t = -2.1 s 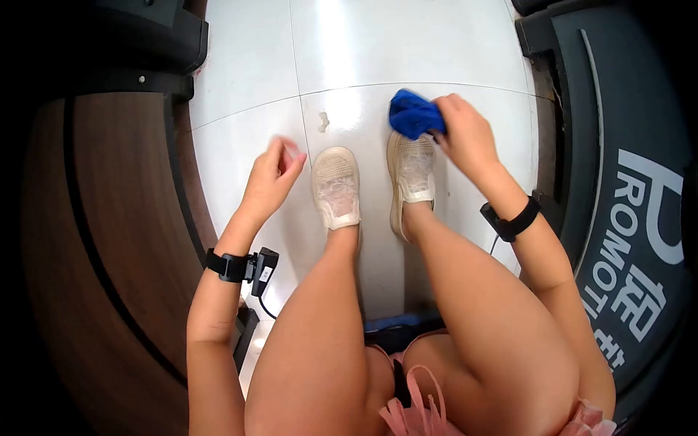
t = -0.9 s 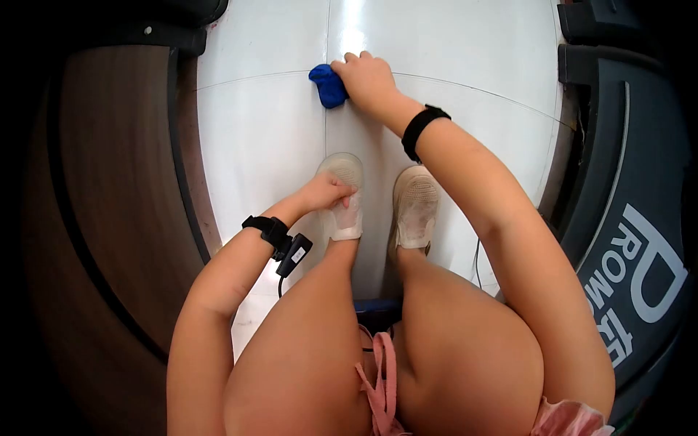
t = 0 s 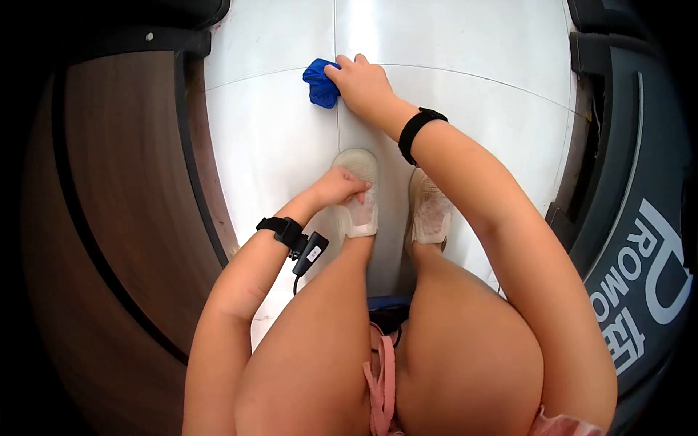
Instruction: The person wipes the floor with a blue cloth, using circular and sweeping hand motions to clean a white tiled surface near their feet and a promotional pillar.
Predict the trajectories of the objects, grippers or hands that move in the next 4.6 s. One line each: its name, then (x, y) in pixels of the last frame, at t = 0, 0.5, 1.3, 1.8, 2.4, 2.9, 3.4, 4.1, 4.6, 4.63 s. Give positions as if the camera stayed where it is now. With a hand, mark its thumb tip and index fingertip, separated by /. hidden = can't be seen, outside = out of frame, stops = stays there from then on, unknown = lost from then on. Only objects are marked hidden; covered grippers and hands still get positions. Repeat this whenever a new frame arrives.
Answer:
blue cloth: (322, 83) (496, 87) (419, 71) (548, 108) (442, 53) (570, 121) (463, 230) (494, 158) (466, 216) (465, 214)
left hand: (370, 182)/(359, 198) (370, 182)/(359, 198) (365, 170)/(350, 186) (364, 171)/(352, 188) (363, 170)/(355, 194) (359, 166)/(361, 194) (356, 161)/(360, 191) (387, 163)/(385, 190) stops
right hand: (342, 81)/(336, 76) (500, 93)/(509, 81) (434, 81)/(430, 68) (550, 117)/(562, 106) (457, 60)/(452, 52) (574, 124)/(583, 122) (473, 244)/(476, 223) (501, 173)/(506, 152) (472, 228)/(478, 205) (472, 228)/(478, 204)

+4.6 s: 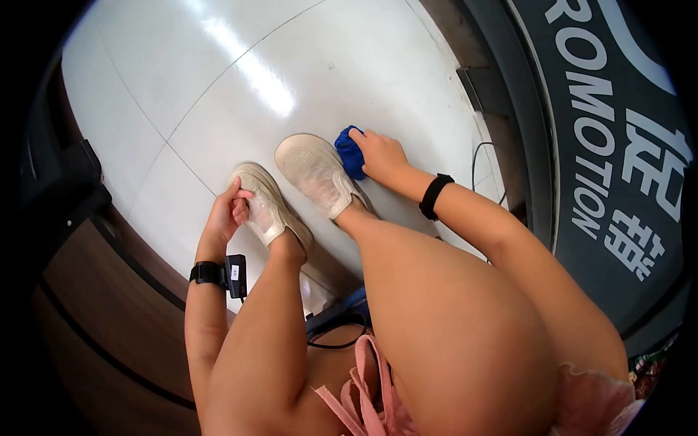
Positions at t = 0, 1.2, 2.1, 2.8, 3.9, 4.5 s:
blue cloth: (350, 152) (365, 152) (346, 143) (411, 23) (428, 16) (251, 89)
left hand: (234, 175)/(248, 194) (234, 177)/(250, 196) (233, 172)/(250, 193) (236, 177)/(253, 199) (199, 174)/(172, 147) (208, 181)/(176, 153)
right hand: (370, 158)/(354, 133) (380, 158)/(370, 133) (367, 148)/(346, 126) (420, 29)/(421, 7) (437, 16)/outside (274, 89)/(255, 76)

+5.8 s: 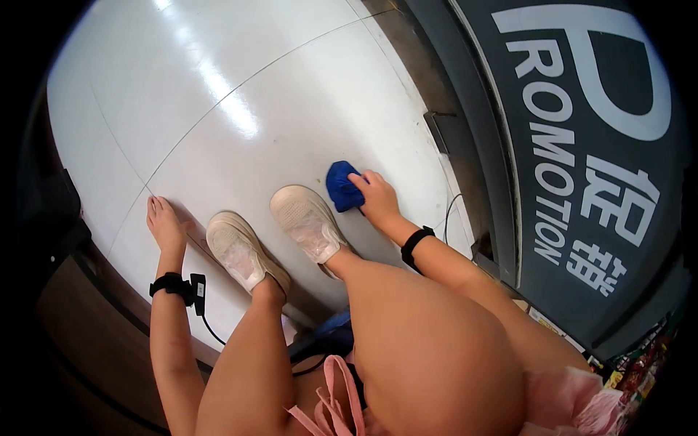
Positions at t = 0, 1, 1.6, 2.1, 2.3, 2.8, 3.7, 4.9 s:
blue cloth: (344, 185) (243, 209) (398, 58) (305, 160) (373, 72) (416, 182) (397, 80) (401, 90)
left hand: (184, 223)/(160, 195) (183, 226)/(157, 197) (183, 224)/(158, 197) (184, 224)/(159, 197) (161, 230)/(143, 207) (185, 183)/(187, 151) (228, 198)/(201, 168) (238, 203)/(206, 171)
right hand: (360, 193)/(350, 175) (265, 198)/(238, 198) (409, 63)/(408, 42) (326, 158)/(305, 147) (389, 72)/(385, 58) (430, 195)/(428, 174) (408, 81)/(409, 76) (409, 91)/(409, 78)

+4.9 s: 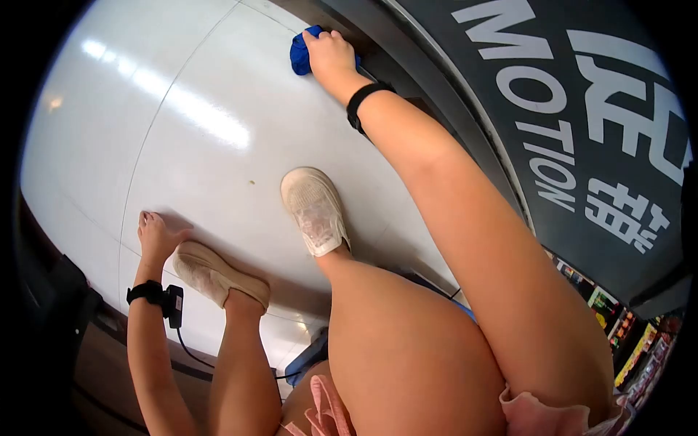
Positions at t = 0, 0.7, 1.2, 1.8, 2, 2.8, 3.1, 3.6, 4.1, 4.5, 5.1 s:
blue cloth: (305, 50) (383, 127) (375, 118) (365, 106) (361, 103) (387, 124) (369, 153) (315, 75) (303, 108) (302, 72) (312, 26)
right hand: (315, 46)/(310, 33) (395, 133)/(388, 107) (387, 121)/(386, 103) (380, 106)/(377, 89) (373, 105)/(368, 86) (403, 127)/(396, 107) (387, 162)/(369, 136) (330, 70)/(310, 59) (327, 107)/(317, 90) (324, 63)/(320, 58) (326, 4)/(341, 3)

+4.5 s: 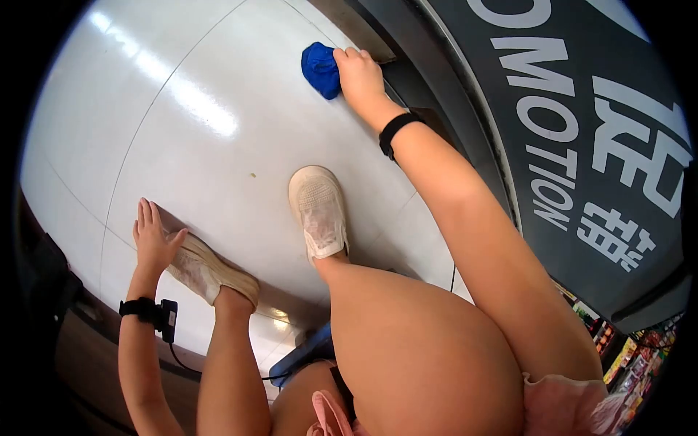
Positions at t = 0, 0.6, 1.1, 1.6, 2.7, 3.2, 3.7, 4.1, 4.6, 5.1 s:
blue cloth: (322, 70) (334, 25) (311, 96) (303, 49) (381, 185) (383, 212) (384, 202) (413, 135) (405, 217) (404, 192)
left hand: (179, 231)/(150, 201) (181, 233)/(151, 200) (178, 227)/(149, 200) (179, 229)/(150, 201) (177, 251)/(173, 259) (237, 284)/(236, 299) (247, 286)/(244, 306) (237, 275)/(244, 303) unknown
right hand: (344, 64)/(342, 59) (354, 6)/(366, 7) (335, 103)/(322, 74) (325, 53)/(312, 33) (398, 193)/(393, 173) (399, 219)/(390, 202) (398, 208)/(386, 188) (422, 147)/(419, 120) (420, 228)/(415, 201) (413, 200)/(415, 173)

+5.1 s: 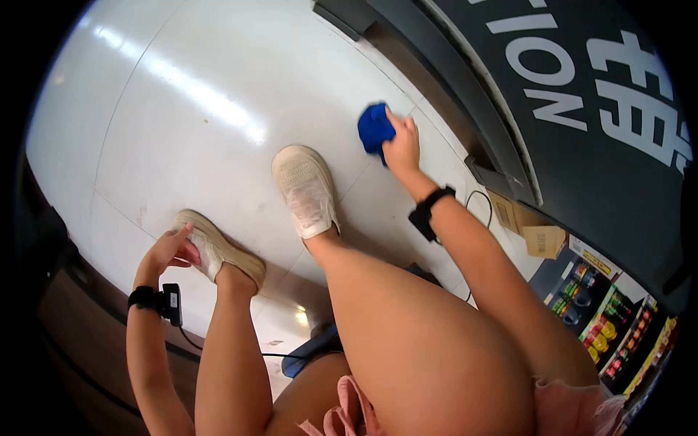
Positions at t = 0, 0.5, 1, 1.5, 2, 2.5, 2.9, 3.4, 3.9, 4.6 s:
blue cloth: (375, 130) (394, 155) (375, 85) (390, 143) (392, 108) (388, 105) (373, 135) (390, 97) (310, 107) (394, 93)
left hand: (192, 221)/(194, 253) (257, 134)/(254, 129) (327, 154)/(323, 151) (380, 138)/(394, 122) (377, 109)/(390, 100) (380, 102)/(388, 90) (364, 143)/(379, 120) (380, 89)/(387, 81) (288, 107)/(298, 94) (139, 258)/(147, 286)
right hand: (388, 139)/(385, 106) (405, 175)/(400, 141) (389, 97)/(390, 66) (401, 157)/(395, 127) (396, 124)/(392, 104) (393, 116)/(392, 98) (381, 156)/(379, 136) (383, 96)/(390, 88) (326, 111)/(318, 91) (399, 102)/(407, 78)

